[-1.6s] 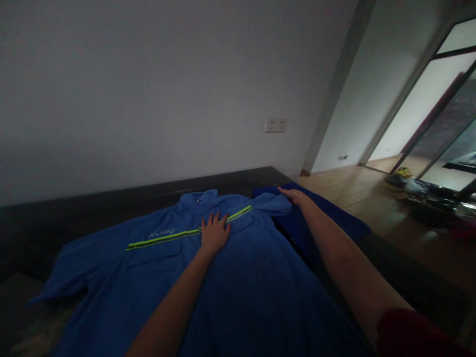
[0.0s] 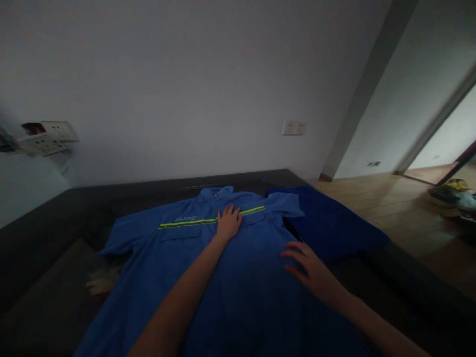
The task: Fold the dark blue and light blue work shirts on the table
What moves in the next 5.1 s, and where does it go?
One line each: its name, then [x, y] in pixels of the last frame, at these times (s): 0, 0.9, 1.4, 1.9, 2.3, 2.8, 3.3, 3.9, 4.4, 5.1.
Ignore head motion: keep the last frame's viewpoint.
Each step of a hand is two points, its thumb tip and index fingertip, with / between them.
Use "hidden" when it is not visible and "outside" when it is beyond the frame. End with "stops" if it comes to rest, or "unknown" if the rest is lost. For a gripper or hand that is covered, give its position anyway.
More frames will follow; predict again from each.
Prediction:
light blue work shirt with yellow stripe: [225, 268] [220, 287] [223, 297] [226, 310] [220, 291] [221, 291] [224, 285] stops
left hand: [241, 215]/[241, 208] outside unknown
right hand: [287, 264]/[280, 254] [340, 324]/[340, 319] unknown

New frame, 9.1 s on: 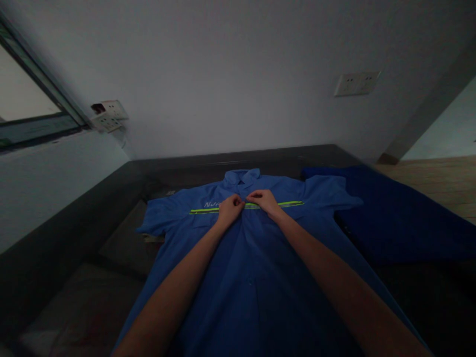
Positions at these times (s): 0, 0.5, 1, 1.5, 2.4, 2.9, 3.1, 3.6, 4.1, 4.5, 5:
light blue work shirt with yellow stripe: [251, 257] [251, 256] [250, 256] [250, 257] [251, 256] [251, 256] [251, 255] [251, 255] [250, 257] [251, 263] [252, 268]
left hand: [242, 202]/[241, 205] [240, 200]/[241, 204] [240, 202]/[238, 203] [243, 205]/[245, 202] [242, 204]/[246, 201] [241, 205]/[245, 203] [242, 204]/[246, 199] [243, 205]/[247, 204] [244, 205]/[249, 198] [242, 203]/[247, 195] [244, 252]/[247, 233]
right hand: [247, 199]/[246, 200] [249, 200]/[246, 197] [251, 201]/[251, 193] [250, 204]/[249, 206] [251, 204]/[250, 204] [251, 205]/[249, 203] [252, 204]/[248, 200] [252, 204]/[249, 199] [253, 201]/[249, 198] [242, 231]/[244, 225] [259, 240]/[255, 235]

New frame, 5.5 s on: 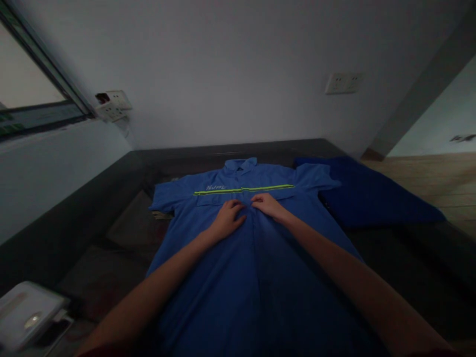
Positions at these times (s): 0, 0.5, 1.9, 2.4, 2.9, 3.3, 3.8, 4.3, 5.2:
left hand: [244, 217]/[247, 208] [244, 213]/[242, 211] [247, 208]/[244, 209] [245, 205]/[246, 207] [244, 205]/[246, 207] [243, 206]/[245, 211] [246, 202]/[242, 212] [246, 204]/[240, 211] [246, 209]/[241, 212]

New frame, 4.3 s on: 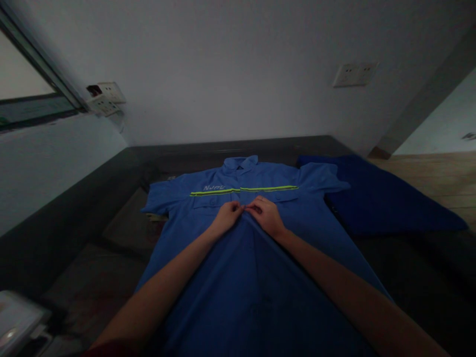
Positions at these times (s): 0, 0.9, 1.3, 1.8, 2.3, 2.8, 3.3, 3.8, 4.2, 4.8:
light blue work shirt with yellow stripe: [249, 237] [249, 237] [250, 238] [250, 238] [249, 237] [249, 237] [249, 240] [250, 248] [249, 253] [246, 253]
left hand: [245, 206]/[239, 214] [245, 212]/[240, 215] [248, 211]/[242, 213] [248, 212]/[241, 213] [243, 208]/[241, 213] [243, 209]/[242, 209] [244, 215]/[243, 202] [248, 226]/[253, 219] [250, 252]/[255, 240] [247, 258]/[245, 254]
right hand: [246, 208]/[246, 210] [248, 206]/[249, 208] [249, 205]/[250, 208] [248, 205]/[250, 208] [251, 210]/[248, 207] [252, 207]/[247, 207] [251, 213]/[245, 205] [257, 223]/[251, 222] [259, 258]/[255, 243] [262, 256]/[262, 249]

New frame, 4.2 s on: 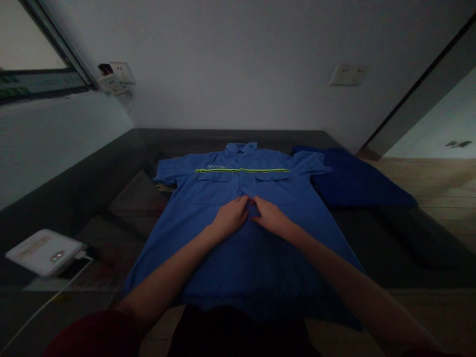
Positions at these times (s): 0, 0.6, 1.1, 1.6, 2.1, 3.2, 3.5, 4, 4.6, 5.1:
left hand: [246, 212]/[250, 204] [243, 216]/[242, 214] [244, 217]/[242, 213] [241, 215]/[242, 219] stops
right hand: [253, 218]/[251, 207] [255, 217]/[256, 213] [249, 213]/[250, 214] [254, 216]/[247, 212] [251, 215]/[244, 211] [245, 211]/[246, 211] [245, 210]/[247, 212] [244, 211]/[247, 212] [247, 207]/[248, 211] [248, 208]/[249, 209]

